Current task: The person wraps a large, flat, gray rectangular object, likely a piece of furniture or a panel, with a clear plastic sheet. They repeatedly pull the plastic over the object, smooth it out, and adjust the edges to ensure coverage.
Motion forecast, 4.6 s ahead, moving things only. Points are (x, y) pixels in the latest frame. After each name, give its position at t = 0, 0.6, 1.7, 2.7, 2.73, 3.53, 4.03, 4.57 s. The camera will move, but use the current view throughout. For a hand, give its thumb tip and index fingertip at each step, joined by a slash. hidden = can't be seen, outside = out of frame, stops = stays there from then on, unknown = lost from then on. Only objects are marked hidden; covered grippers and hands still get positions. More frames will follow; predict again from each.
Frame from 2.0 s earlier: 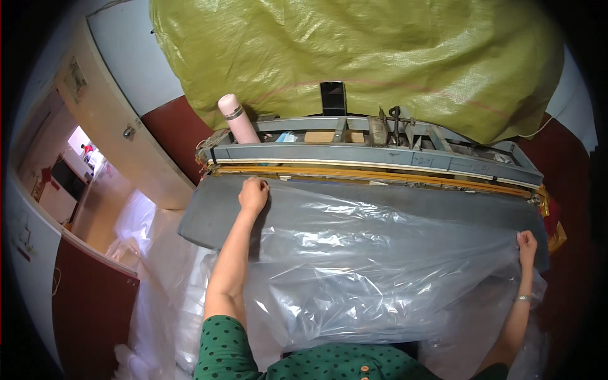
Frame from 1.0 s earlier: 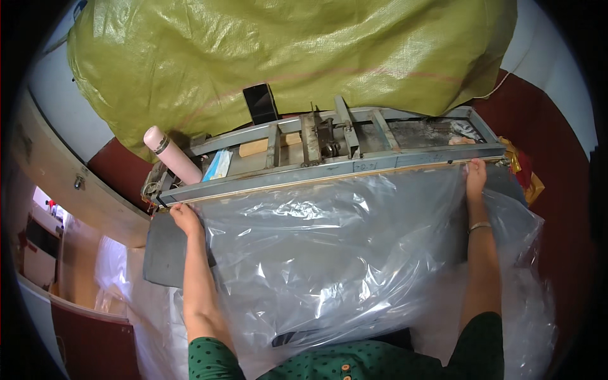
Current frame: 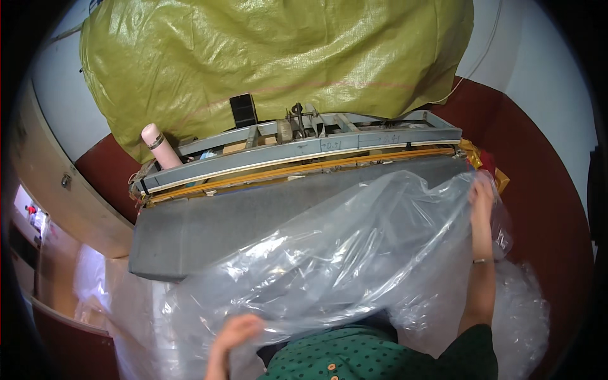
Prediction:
clear plastic sheet: (351, 261) (307, 259) (298, 271) (289, 293) (285, 290) (340, 255) (350, 265) (355, 270)
left hand: (257, 328)/(260, 324) (240, 270)/(229, 235) (270, 199)/(263, 200) (90, 275)/(90, 276) (78, 264)/(78, 265) (152, 203)/(146, 201) (429, 307)/(428, 290) (225, 267)/(229, 268)
right hand: (477, 181)/(477, 174) (327, 155)/(315, 155) (275, 203)/(269, 194) (504, 213)/(503, 215) (504, 206)/(503, 209) (475, 181)/(478, 186) (473, 179)/(474, 184) (471, 181)/(473, 185)

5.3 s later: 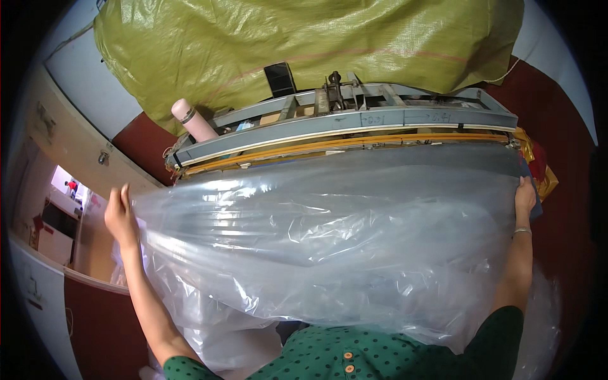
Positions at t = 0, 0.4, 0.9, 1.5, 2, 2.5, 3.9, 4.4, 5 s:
clear plastic sheet: (333, 242) (348, 257) (359, 257) (366, 242) (376, 222) (372, 215) (368, 222) (368, 209) (372, 213)
left hand: (125, 189)/(123, 197) (234, 241)/(228, 223) (263, 195)/(259, 196) (204, 172)/(209, 172) (206, 167)/(207, 171) (203, 171)/(201, 172) (202, 189)/(202, 192) (205, 175)/(205, 179) (208, 171)/(207, 176)
right hand: (523, 177)/(525, 180) (541, 201)/(542, 205) (552, 207)/(550, 211) (545, 173)/(544, 171) (499, 138)/(499, 143) (507, 142)/(507, 143) (498, 143)/(499, 143) (490, 139)/(492, 143) (495, 140)/(494, 143)

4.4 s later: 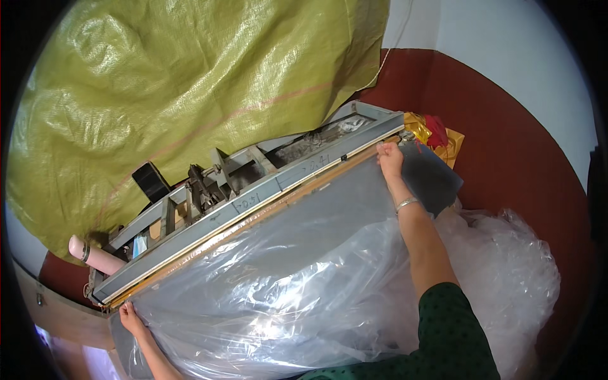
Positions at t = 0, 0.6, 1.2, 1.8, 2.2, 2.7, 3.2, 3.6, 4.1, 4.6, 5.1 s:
clear plastic sheet: (285, 280) (290, 284) (260, 333) (284, 338) (323, 339) (285, 335) (325, 308) (331, 299) (330, 304) (302, 327) (278, 351)
left hand: (128, 303)/(129, 307) (128, 300)/(130, 305) (133, 338)/(134, 337) outside outside (92, 337)/(87, 335) (132, 312)/(128, 307) (414, 338)/(415, 327) outside/(290, 363) outside (83, 370)/(86, 372)
right hand: (378, 145)/(382, 147) (384, 146)/(384, 148) (293, 180)/(289, 164) (281, 239)/(282, 238) (508, 182)/(509, 178) (447, 162)/(452, 163) (453, 168)/(453, 170) (450, 165)/(451, 166) (443, 162)/(444, 166) stops

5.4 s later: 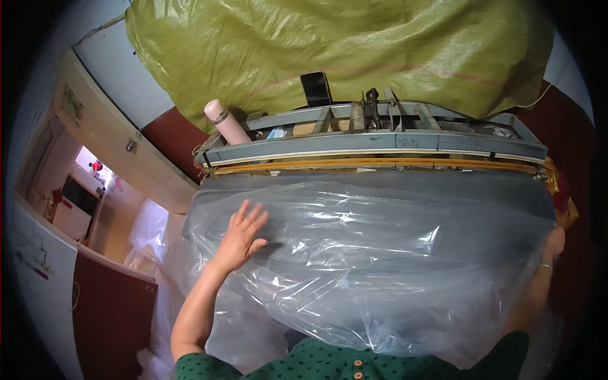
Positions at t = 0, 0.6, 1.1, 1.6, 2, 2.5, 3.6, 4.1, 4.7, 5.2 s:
clear plastic sheet: (366, 266) (374, 269) (375, 267) (376, 267) (391, 257) (394, 235) (323, 249) (337, 269) (311, 276) (362, 265)
left hand: (256, 234)/(255, 219) (265, 197)/(260, 192) (268, 193)/(264, 189) (270, 189)/(267, 187) (230, 177)/(232, 179) (225, 172)/(225, 177) (203, 206)/(201, 204) (258, 284)/(256, 281) (165, 210)/(165, 202) (222, 209)/(214, 193)
right hand: (557, 224)/(558, 230) (559, 226)/(560, 229) (562, 228)/(562, 232) (566, 233)/(564, 236) (560, 197)/(557, 199) (532, 168)/(533, 174) (305, 165)/(308, 153) (429, 183)/(434, 185) (554, 219)/(555, 226) (553, 230)/(553, 231)

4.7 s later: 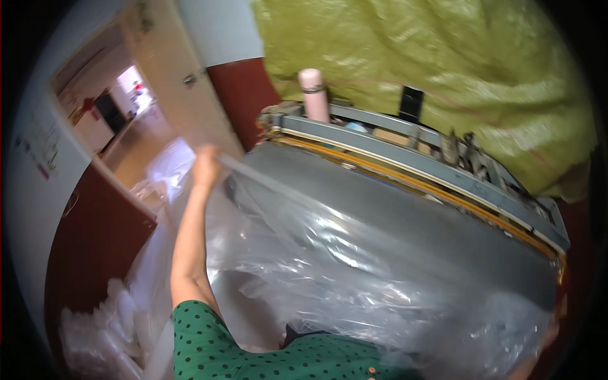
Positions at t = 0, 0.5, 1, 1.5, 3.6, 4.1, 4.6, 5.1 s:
clear plastic sheet: (351, 280) (397, 284) (417, 291) (443, 290) (414, 282) (416, 286) (420, 289) (446, 270)
left hand: (213, 157)/(216, 148) (271, 179)/(267, 160) (462, 317)/(479, 296) (443, 313)/(457, 306) (357, 195)/(357, 187) (360, 187)/(354, 184) (367, 182)/(361, 180) (295, 108)/(299, 107)
right hand: (550, 306)/(549, 312) (546, 314)/(545, 316) (548, 309)/(548, 312) (548, 308)/(549, 309) (550, 309)/(549, 311) (556, 328)/(552, 330) (554, 339)/(551, 341) unknown

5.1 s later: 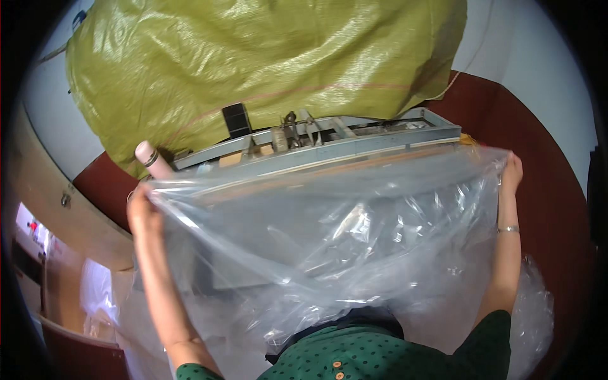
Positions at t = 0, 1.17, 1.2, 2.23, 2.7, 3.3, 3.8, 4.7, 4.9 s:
clear plastic sheet: (333, 237) (323, 237) (323, 236) (321, 260) (277, 283) (292, 272) (302, 250) (303, 262) (290, 273)
left hand: (142, 186)/(144, 184) (167, 210)/(169, 216) (168, 210)/(169, 215) (207, 233)/(207, 235) (194, 255)/(192, 256) (191, 219)/(194, 220) (228, 193)/(228, 198) (218, 207)/(222, 213) (206, 222)/(210, 227)
right hand: (510, 153)/(507, 153) (435, 151)/(439, 155) (437, 151)/(440, 155) (486, 160)/(488, 154) (209, 247)/(193, 225) (278, 208)/(282, 202) (324, 182)/(332, 183) (329, 188)/(334, 186) (290, 190)/(291, 175)

